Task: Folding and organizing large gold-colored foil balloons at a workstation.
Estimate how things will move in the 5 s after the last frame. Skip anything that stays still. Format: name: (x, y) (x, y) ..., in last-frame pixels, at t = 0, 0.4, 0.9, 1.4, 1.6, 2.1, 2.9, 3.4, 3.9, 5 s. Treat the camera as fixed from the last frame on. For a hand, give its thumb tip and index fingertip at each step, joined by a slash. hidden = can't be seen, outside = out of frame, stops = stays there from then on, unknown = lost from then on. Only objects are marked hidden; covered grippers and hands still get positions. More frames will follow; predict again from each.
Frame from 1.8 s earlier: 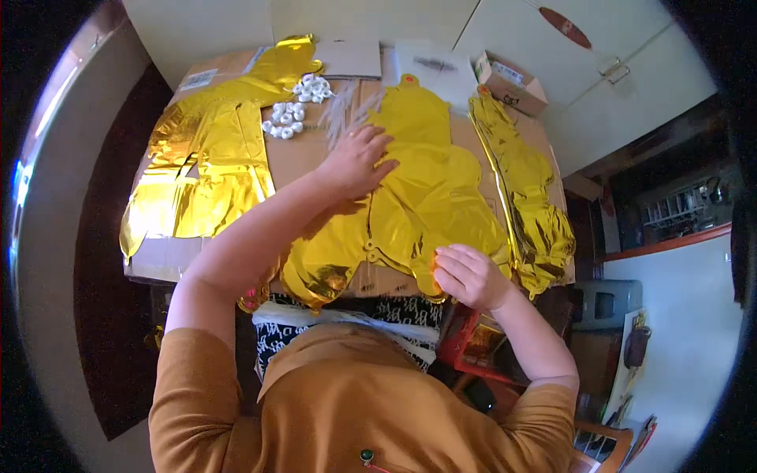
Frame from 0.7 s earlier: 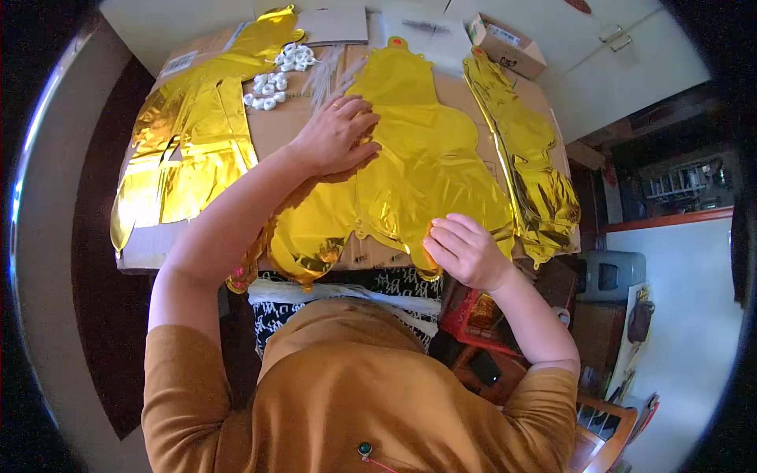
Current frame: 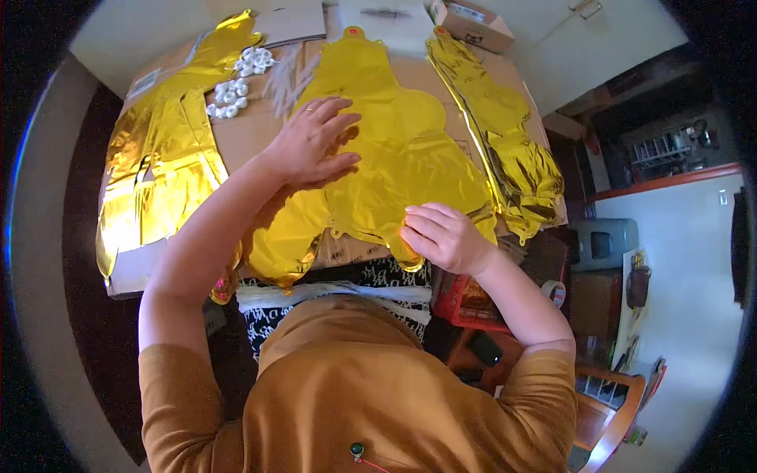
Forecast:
large gold foil balloon: (369, 148) (380, 154) (380, 163) (370, 162) (372, 161) (379, 162) (379, 163) (379, 163) (375, 145) (372, 143)
left hand: (351, 160)/(358, 118) (353, 187)/(363, 143) (351, 198)/(363, 157) (353, 206)/(366, 162) (353, 210)/(366, 166) (360, 206)/(372, 163) (348, 201)/(370, 165) (367, 176)/(379, 156) (396, 193)/(414, 177) (360, 145)/(359, 118)
right hand: (416, 240)/(409, 230) (459, 275)/(471, 256) (459, 235)/(454, 239) (461, 233)/(460, 234) (460, 233)/(460, 236) (462, 230)/(462, 235) (431, 226)/(427, 204) (413, 225)/(410, 196) (413, 254)/(412, 210) (411, 109)/(420, 100)

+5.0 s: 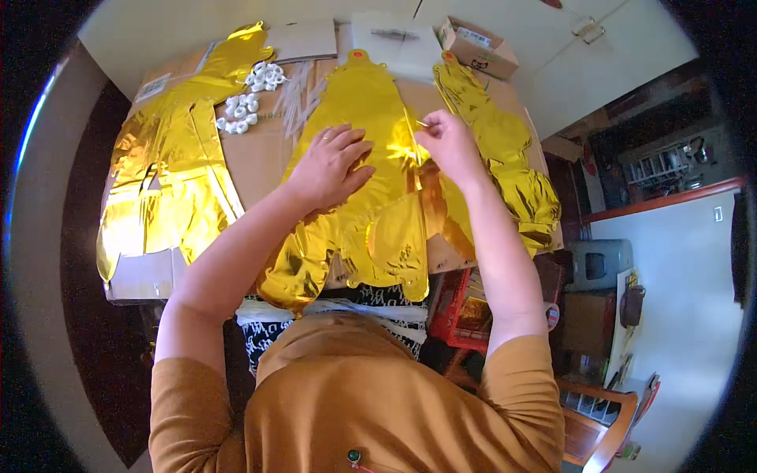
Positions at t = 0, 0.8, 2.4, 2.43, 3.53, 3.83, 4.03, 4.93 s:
large gold foil balloon: (378, 168) (379, 167) (362, 182) (362, 182) (373, 175) (373, 172) (378, 175) (376, 178)
left hand: (367, 169)/(368, 143) (368, 171)/(371, 144) (320, 185)/(326, 161) (320, 184)/(326, 160) (397, 227)/(402, 169) (397, 228)/(400, 171) (397, 228)/(402, 171) (381, 218)/(388, 168)
right hand: (418, 135)/(427, 126) (409, 156)/(404, 139) (424, 181)/(413, 164) (424, 181)/(413, 164) (421, 176)/(412, 153) (482, 226)/(491, 226) (490, 266)/(494, 275) (420, 205)/(419, 184)

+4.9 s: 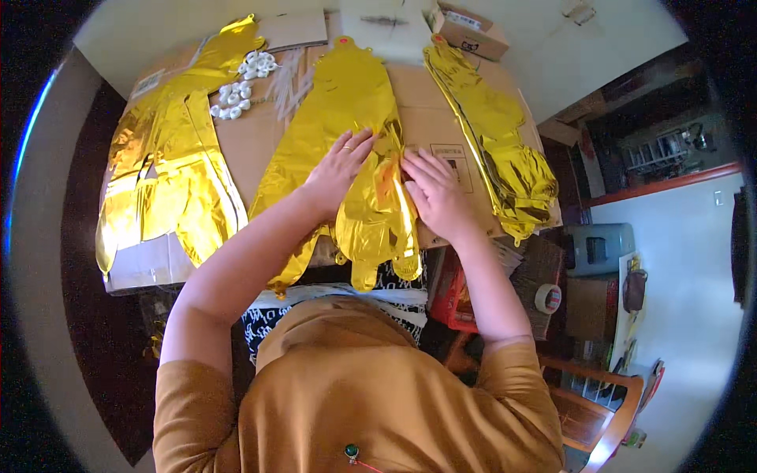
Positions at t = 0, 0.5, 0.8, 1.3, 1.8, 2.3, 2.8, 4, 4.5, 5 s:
large gold foil balloon: (367, 156) (361, 160) (357, 157) (359, 158) (360, 165) (358, 181) (367, 172) (365, 165) (375, 171) (368, 171)
left hand: (373, 195)/(379, 146) (382, 141)/(391, 119) (393, 146)/(397, 121) (395, 148)/(401, 119) (305, 258)/(310, 272) (309, 288)/(310, 281) (321, 194)/(315, 161) (321, 140)/(323, 108) (363, 199)/(365, 149) (361, 216)/(354, 161)
right hand: (412, 181)/(410, 160) (406, 191)/(405, 161) (402, 195)/(402, 160) (405, 188)/(409, 152) (394, 186)/(404, 145) (400, 192)/(403, 151) (419, 186)/(401, 152) (345, 281)/(335, 229) (412, 189)/(404, 162) (402, 193)/(398, 163)

